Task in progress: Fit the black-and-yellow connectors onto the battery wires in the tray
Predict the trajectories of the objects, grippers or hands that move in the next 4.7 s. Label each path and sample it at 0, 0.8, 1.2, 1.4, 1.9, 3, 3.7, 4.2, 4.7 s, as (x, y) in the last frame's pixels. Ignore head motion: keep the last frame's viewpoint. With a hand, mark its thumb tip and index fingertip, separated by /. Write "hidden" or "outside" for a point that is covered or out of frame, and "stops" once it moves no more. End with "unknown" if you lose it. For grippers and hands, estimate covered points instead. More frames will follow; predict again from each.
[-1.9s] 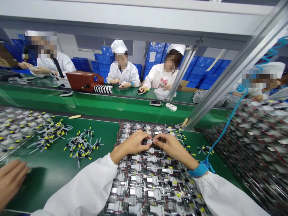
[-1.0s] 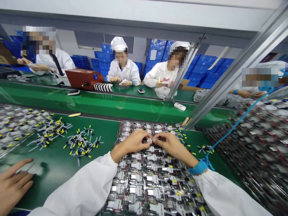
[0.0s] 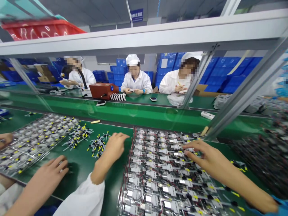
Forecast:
black-and-yellow connector: hidden (116, 142) (154, 138) (171, 139) (177, 140) (168, 141) stops
left hand: (124, 141)/(131, 139) (115, 142)/(117, 143) (151, 140)/(152, 140) (173, 141)/(170, 140) (157, 141)/(166, 145) (166, 145)/(167, 141) stops
right hand: (185, 150)/(182, 149) (193, 149)/(189, 147) (173, 148)/(166, 139) (171, 140)/(169, 140) (179, 140)/(174, 141) (169, 141)/(167, 142) stops

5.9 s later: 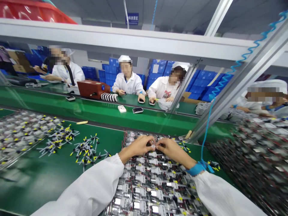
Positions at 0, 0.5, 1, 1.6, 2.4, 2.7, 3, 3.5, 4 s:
black-and-yellow connector: hidden (107, 151) (132, 142) (160, 137) (158, 138) stops
left hand: (155, 150)/(157, 144) (106, 149)/(112, 148) (128, 143)/(127, 143) (154, 139)/(156, 137) (154, 142)/(155, 139) stops

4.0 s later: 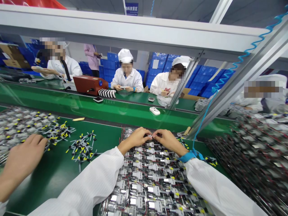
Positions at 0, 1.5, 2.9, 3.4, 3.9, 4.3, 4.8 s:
black-and-yellow connector: hidden hidden (96, 143) (125, 138) (162, 131) (163, 130) (158, 130)
left hand: (152, 139)/(153, 136) (150, 140)/(151, 136) (98, 142)/(100, 138) (129, 138)/(126, 138) (162, 126)/(157, 133) (143, 133)/(152, 136) (146, 134)/(150, 133)
right hand: (155, 136)/(152, 137) (166, 137)/(163, 138) unknown

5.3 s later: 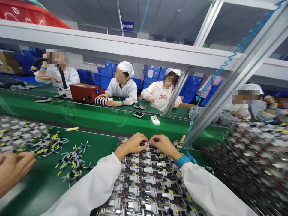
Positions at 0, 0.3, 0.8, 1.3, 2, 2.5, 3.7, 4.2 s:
right hand: (153, 143)/(150, 143) (152, 143)/(149, 143) (151, 142)/(150, 143) (149, 141)/(150, 143) (151, 141)/(150, 143) (150, 142)/(149, 143) (150, 142)/(149, 144) (166, 137)/(164, 133)

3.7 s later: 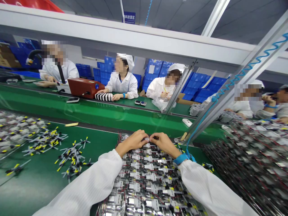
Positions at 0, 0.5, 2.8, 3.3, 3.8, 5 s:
left hand: (148, 141)/(149, 139) (147, 140)/(148, 138) outside outside outside outside
right hand: (151, 139)/(149, 141) (168, 134)/(166, 130) unknown

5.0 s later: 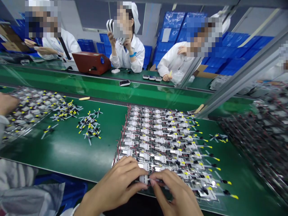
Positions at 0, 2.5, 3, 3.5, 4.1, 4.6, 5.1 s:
black-and-yellow connector: hidden (96, 135) (99, 137) (103, 140) (104, 142) (135, 166) (167, 171)
left hand: (146, 187)/(149, 178) (96, 139)/(97, 138) (99, 140)/(99, 140) (102, 144)/(103, 143) (102, 146)/(102, 145) (133, 173)/(135, 165) (133, 169)/(142, 171)

